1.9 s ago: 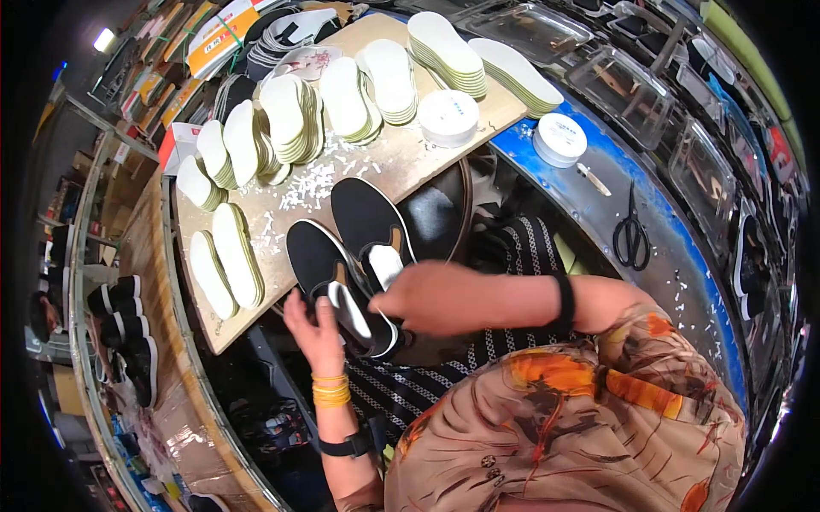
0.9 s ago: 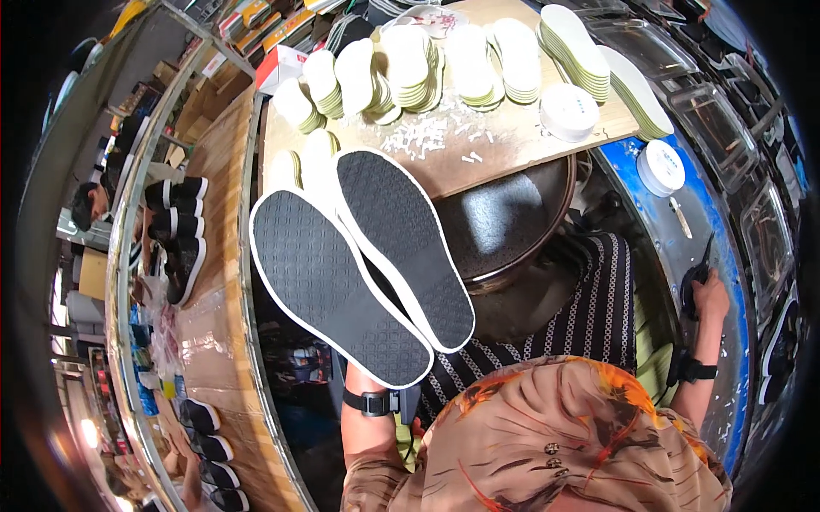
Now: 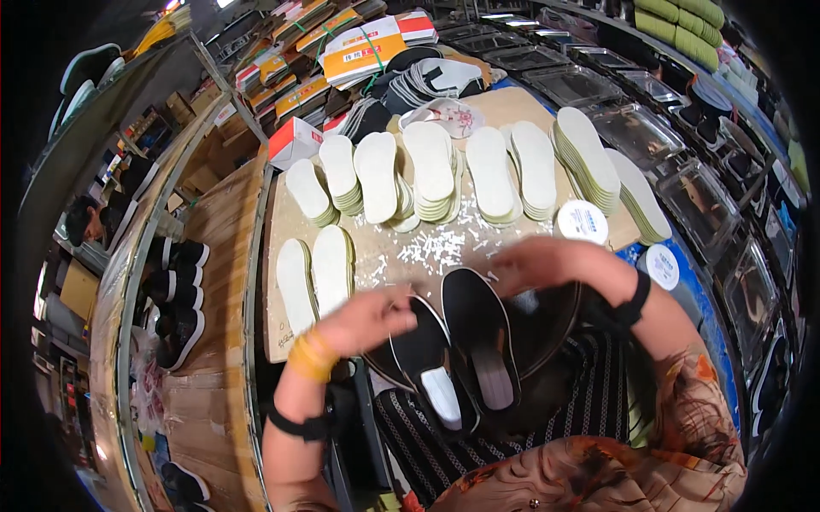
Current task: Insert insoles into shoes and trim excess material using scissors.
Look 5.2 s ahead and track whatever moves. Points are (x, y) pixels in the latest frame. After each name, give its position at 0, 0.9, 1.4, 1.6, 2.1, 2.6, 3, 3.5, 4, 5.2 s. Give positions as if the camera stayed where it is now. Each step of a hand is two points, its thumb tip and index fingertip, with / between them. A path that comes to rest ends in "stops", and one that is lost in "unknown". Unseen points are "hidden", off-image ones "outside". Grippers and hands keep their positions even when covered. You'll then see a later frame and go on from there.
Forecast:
white and green insole: (307, 188) (307, 188) (307, 188) (307, 188) (305, 189) (287, 296) (383, 448) (451, 433) (433, 378) (427, 356)
white and green insole: (338, 165) (338, 165) (338, 165) (338, 165) (339, 167) (497, 179) (560, 392) (508, 409) (497, 375) (483, 351)
left hand: (408, 324)/(406, 306) (399, 207)/(398, 201) (368, 190)/(354, 179) (333, 204)/(319, 192) (314, 200)/(311, 199) (225, 351)/(234, 340) (334, 485)/(336, 478) (450, 494)/(459, 469) (447, 405)/(441, 396) (443, 397)/(435, 365)
right hand: (511, 293)/(500, 268) (443, 203)/(444, 199) (411, 185)/(409, 171) (361, 194)/(358, 181) (360, 185)/(360, 184) (606, 124)/(592, 106) (627, 368)/(619, 357) (530, 449)/(514, 441) (522, 405)/(514, 397) (504, 391)/(488, 368)

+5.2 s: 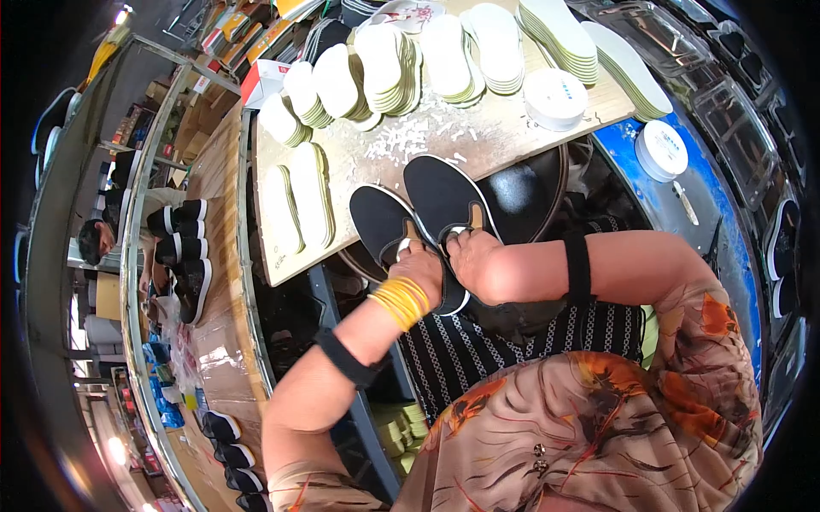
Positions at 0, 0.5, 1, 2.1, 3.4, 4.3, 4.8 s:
pair of black slip-on shoes: (423, 230) (430, 232) (288, 155) hidden (199, 168) stops
pair of black slip-on shoes: hidden hidden hidden (790, 220) (442, 230) (459, 234) (459, 234)
white and green insole: (409, 250) (408, 269) (231, 190) hidden hidden hidden hidden
white and green insole: (457, 237) (469, 263) (273, 153) hidden hidden hidden hidden
left hand: (426, 291)/(418, 258) (498, 303)/(475, 271) (316, 187)/(296, 192) (483, 281)/(476, 274) (356, 272)/(351, 251) (536, 92)/(529, 81) (582, 54)/(560, 43)
right hand: (488, 280)/(470, 256) (506, 239)/(481, 202) (556, 242)/(544, 211) unknown

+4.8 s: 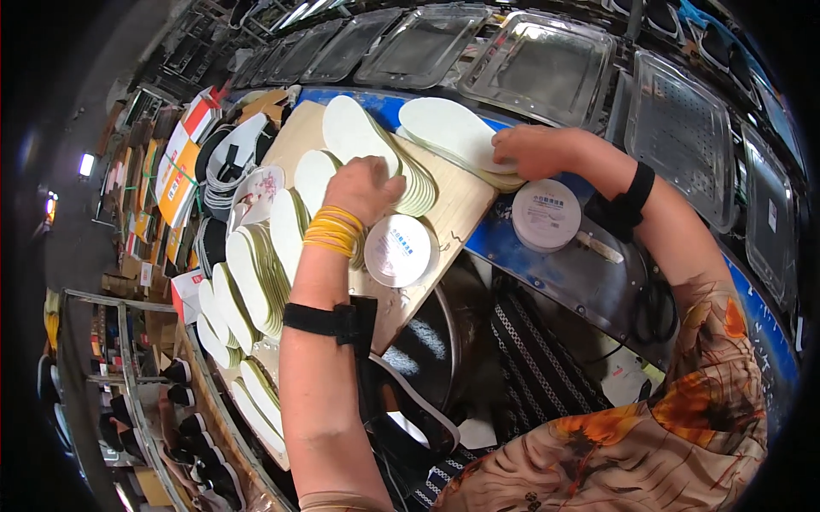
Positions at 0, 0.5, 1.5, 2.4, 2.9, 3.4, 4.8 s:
pair of black slip-on shoes: (400, 416) (400, 416) (370, 419) (378, 400) (355, 441) (195, 442) hidden
white and green insole: (359, 138) (213, 325) (374, 439) (377, 417) (349, 446) hidden hidden
white and green insole: (455, 132) (455, 79) (403, 415) (401, 392) (370, 426) hidden hidden
left hand: (405, 183)/(382, 178) (176, 396)/(186, 383) (403, 462)/(396, 445) (416, 443)/(407, 439) (413, 449)/(395, 454) (206, 441)/(205, 448) (423, 392)/(414, 388)
right hand: (528, 169)/(504, 164) (540, 86)/(530, 52) (445, 425)/(435, 424) (440, 417)/(440, 410) (420, 354)/(419, 350) (452, 388)/(458, 376) (791, 282)/(796, 279)

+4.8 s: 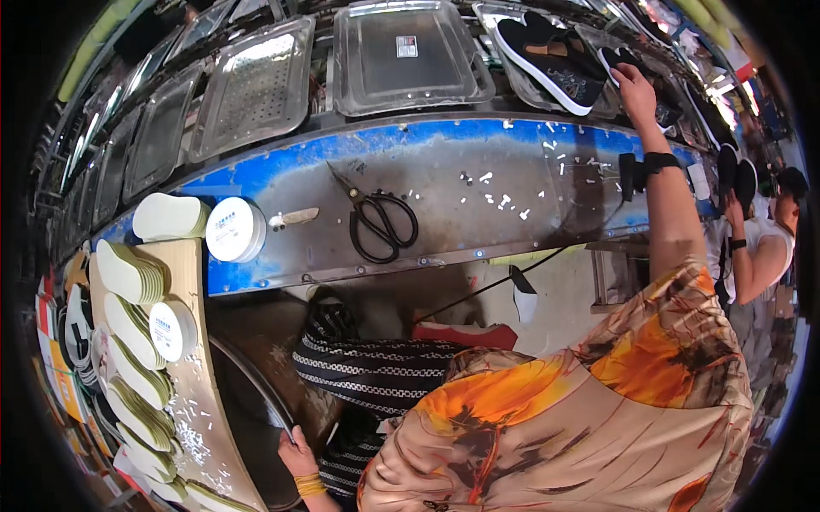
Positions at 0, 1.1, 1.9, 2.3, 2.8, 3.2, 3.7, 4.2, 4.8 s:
pair of black slip-on shoes: (551, 60) (533, 59) (331, 51) (263, 468) (238, 430) (241, 420) (250, 456) (263, 450) (263, 450)
left hand: (295, 428)/(293, 429) (516, 308)/(527, 321) (295, 402)/(299, 374) (281, 500)/(276, 484) outside/(245, 506) outside/(248, 505) outside (230, 498)/(218, 486) (167, 379)/(157, 367)
right hand: (609, 71)/(616, 66) (568, 84)/(565, 56) outside (332, 503)/(318, 497) (225, 446)/(224, 448) (200, 433)/(198, 432) (247, 479)/(240, 470) (174, 391)/(170, 383) (165, 341)/(163, 337)

